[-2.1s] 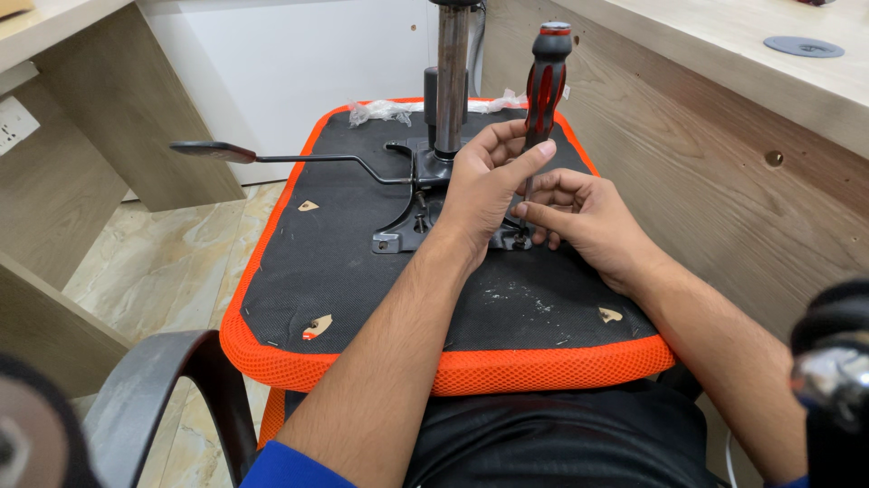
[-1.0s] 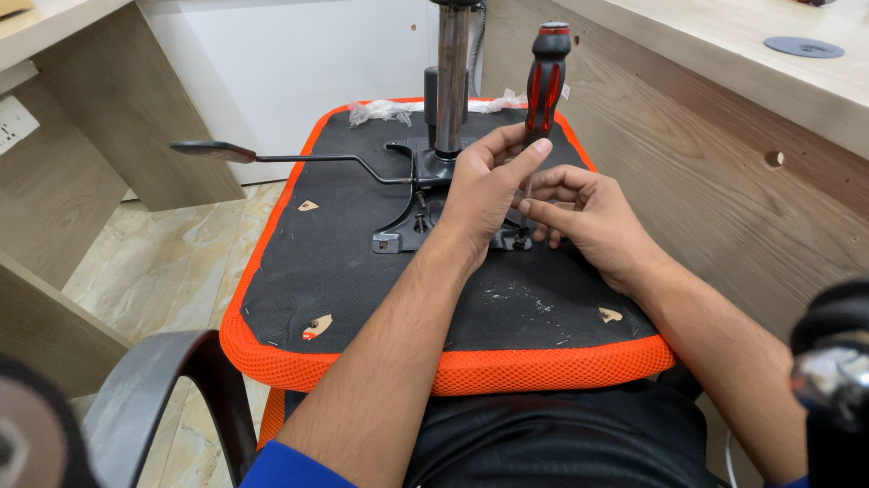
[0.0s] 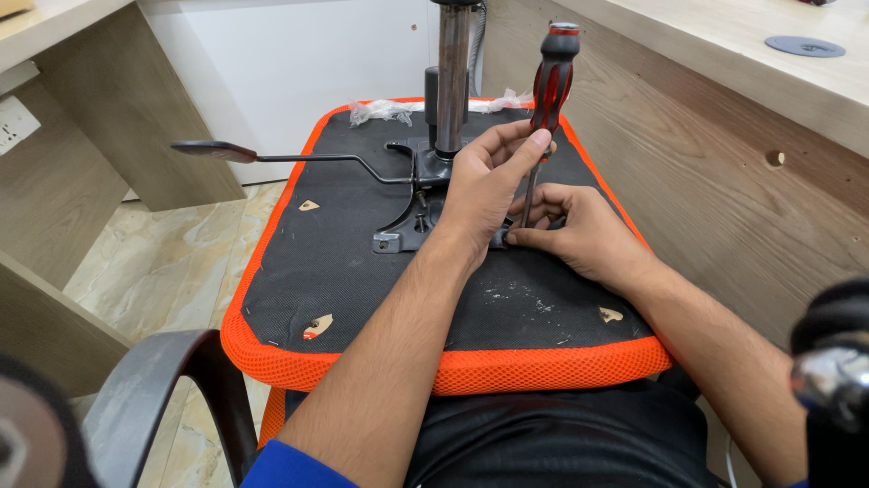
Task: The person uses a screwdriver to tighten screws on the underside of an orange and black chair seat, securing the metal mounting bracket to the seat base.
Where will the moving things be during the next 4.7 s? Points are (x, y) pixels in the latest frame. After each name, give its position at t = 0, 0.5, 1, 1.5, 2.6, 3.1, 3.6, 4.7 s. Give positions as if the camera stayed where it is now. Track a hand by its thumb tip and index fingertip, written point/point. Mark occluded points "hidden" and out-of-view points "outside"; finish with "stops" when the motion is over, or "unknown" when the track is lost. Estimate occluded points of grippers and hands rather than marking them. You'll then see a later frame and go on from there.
red and black screwdriver: (545, 119) (538, 119) (513, 122) (541, 118) (540, 118) (537, 118) (550, 119) (536, 119)

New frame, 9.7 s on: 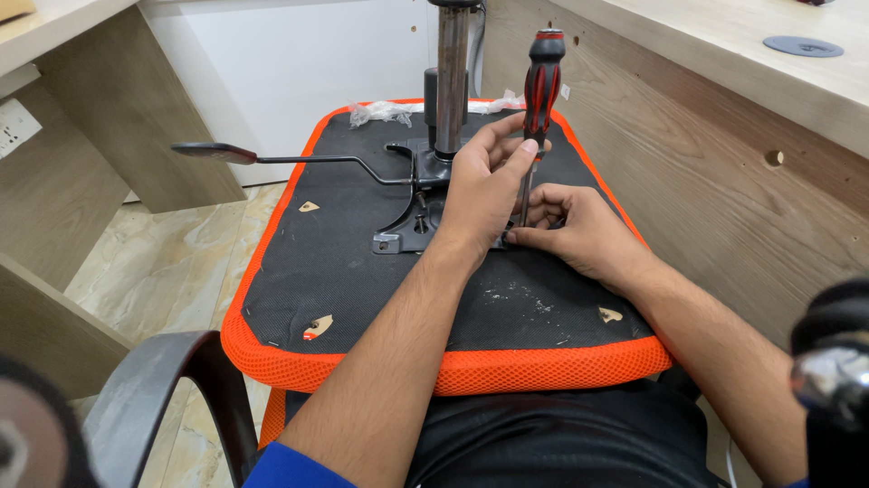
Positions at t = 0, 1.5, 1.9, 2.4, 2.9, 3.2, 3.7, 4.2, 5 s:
red and black screwdriver: (536, 122) (502, 129) (516, 131) (514, 131) (511, 128) (539, 127) (572, 144) (557, 137) (562, 138)
left hand: (532, 141)/(530, 120) (529, 140)/(519, 125) (535, 146)/(506, 119) (530, 146)/(504, 123) (524, 141)/(508, 124) (540, 147)/(541, 128) (587, 166)/(562, 138) (576, 162)/(560, 130) (568, 159)/(559, 134)
right hand: (509, 237)/(510, 223) (514, 226)/(516, 224) (514, 220)/(514, 224) (513, 216)/(513, 216) (513, 218)/(514, 218) (518, 214)/(524, 205) (535, 207)/(533, 205) (524, 231)/(527, 216) (514, 237)/(529, 227)

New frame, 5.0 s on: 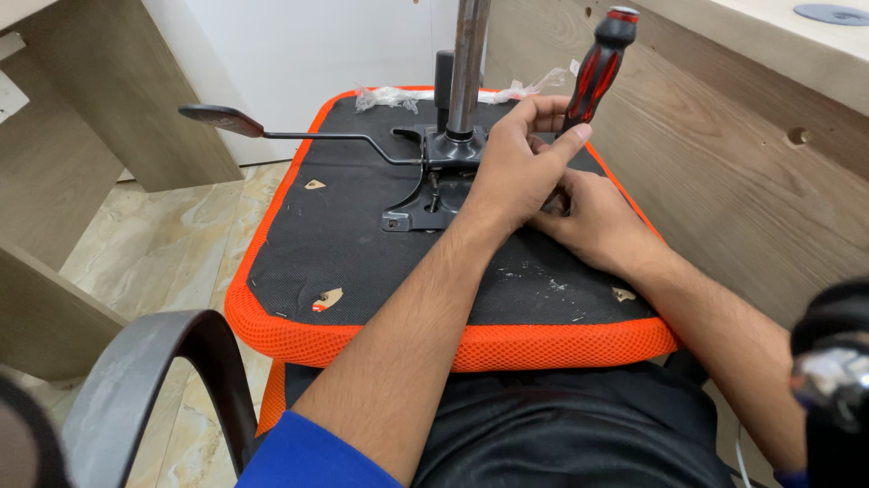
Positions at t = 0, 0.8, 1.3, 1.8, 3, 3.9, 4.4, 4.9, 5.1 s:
left hand: (584, 136)/(575, 111) (582, 135)/(576, 104) (590, 142)/(579, 113) (578, 128)/(579, 105) (573, 130)/(574, 159) (551, 112)/(564, 174) (549, 108)/(568, 134) (590, 126)/(569, 126) (587, 123)/(581, 130)
right hand: (524, 217)/(539, 208) (535, 206)/(534, 201) (531, 212)/(530, 205) (554, 172)/(571, 125) (584, 98)/(571, 100) (587, 73)/outside (581, 61)/outside (576, 62)/outside (574, 65)/outside

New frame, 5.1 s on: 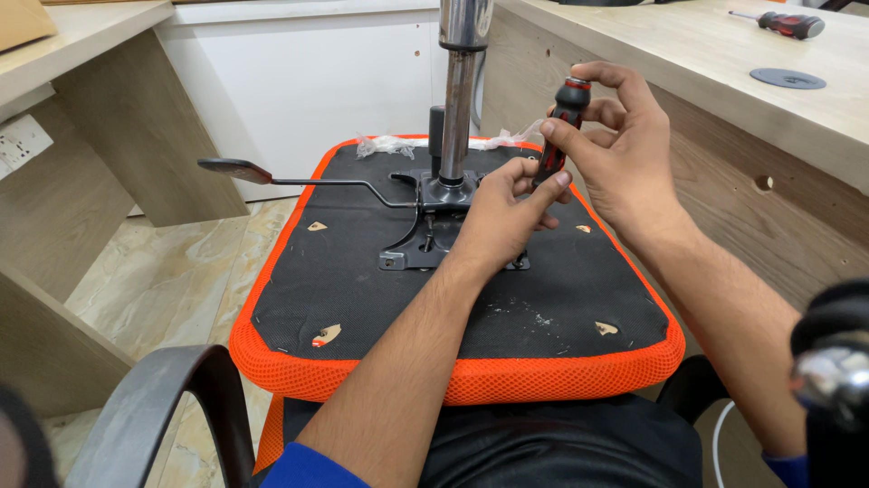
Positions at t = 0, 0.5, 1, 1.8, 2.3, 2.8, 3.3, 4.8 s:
red and black screwdriver: (553, 159) (553, 159) (555, 161) (556, 160) (554, 164) (562, 171) (560, 172) (549, 176)
left hand: (567, 176)/(562, 180) (565, 175)/(554, 168) (564, 182)/(549, 171) (567, 181)/(556, 176) (570, 178)/(564, 200) (568, 202)/(560, 214) (567, 204)/(559, 213) (553, 211)/(549, 203)
right hand: (551, 126)/(579, 70) (559, 122)/(572, 69) (553, 129)/(580, 74) (537, 93)/(545, 89) (533, 88)/(531, 65) (550, 84)/(548, 80) (554, 82)/(523, 88) (543, 72)/(516, 101)

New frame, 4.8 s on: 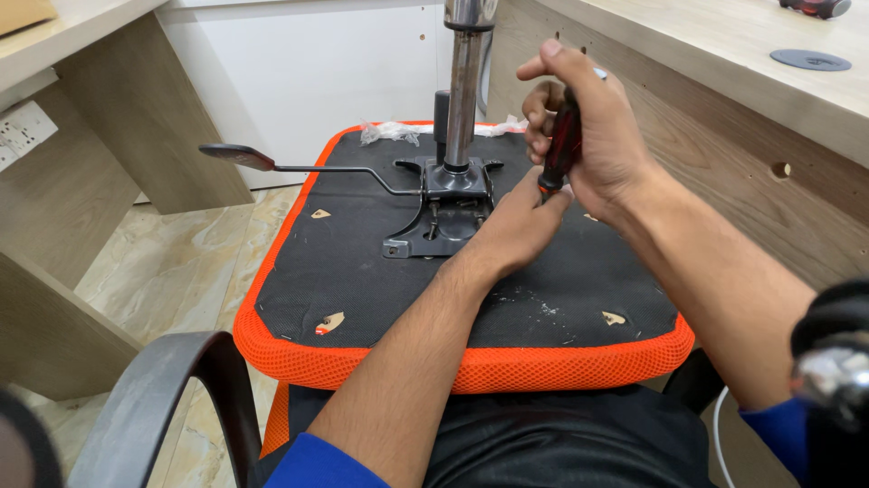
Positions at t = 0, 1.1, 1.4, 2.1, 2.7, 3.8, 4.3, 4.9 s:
red and black screwdriver: (559, 159) (577, 167) (611, 160) (622, 168) (649, 171) (698, 176) (603, 191) (584, 191)
dark metal screw: (479, 220) (479, 220) (479, 220) (479, 220) hidden hidden (557, 212) (546, 218)
left hand: (563, 196)/(558, 187) (573, 207)/(564, 180) (576, 234)/(574, 208) (551, 249)/(571, 228) (463, 172)/(470, 164) (498, 197)/(480, 189) (559, 221)/(546, 182) (543, 210)/(536, 159)
right hand: (556, 45)/(527, 78) (567, 68)/(566, 111) (612, 55)/(610, 94) (599, 127)/(596, 146) (625, 132)/(618, 156) (701, 124)/(680, 154) (559, 181)/(568, 183) (542, 203)/(548, 198)

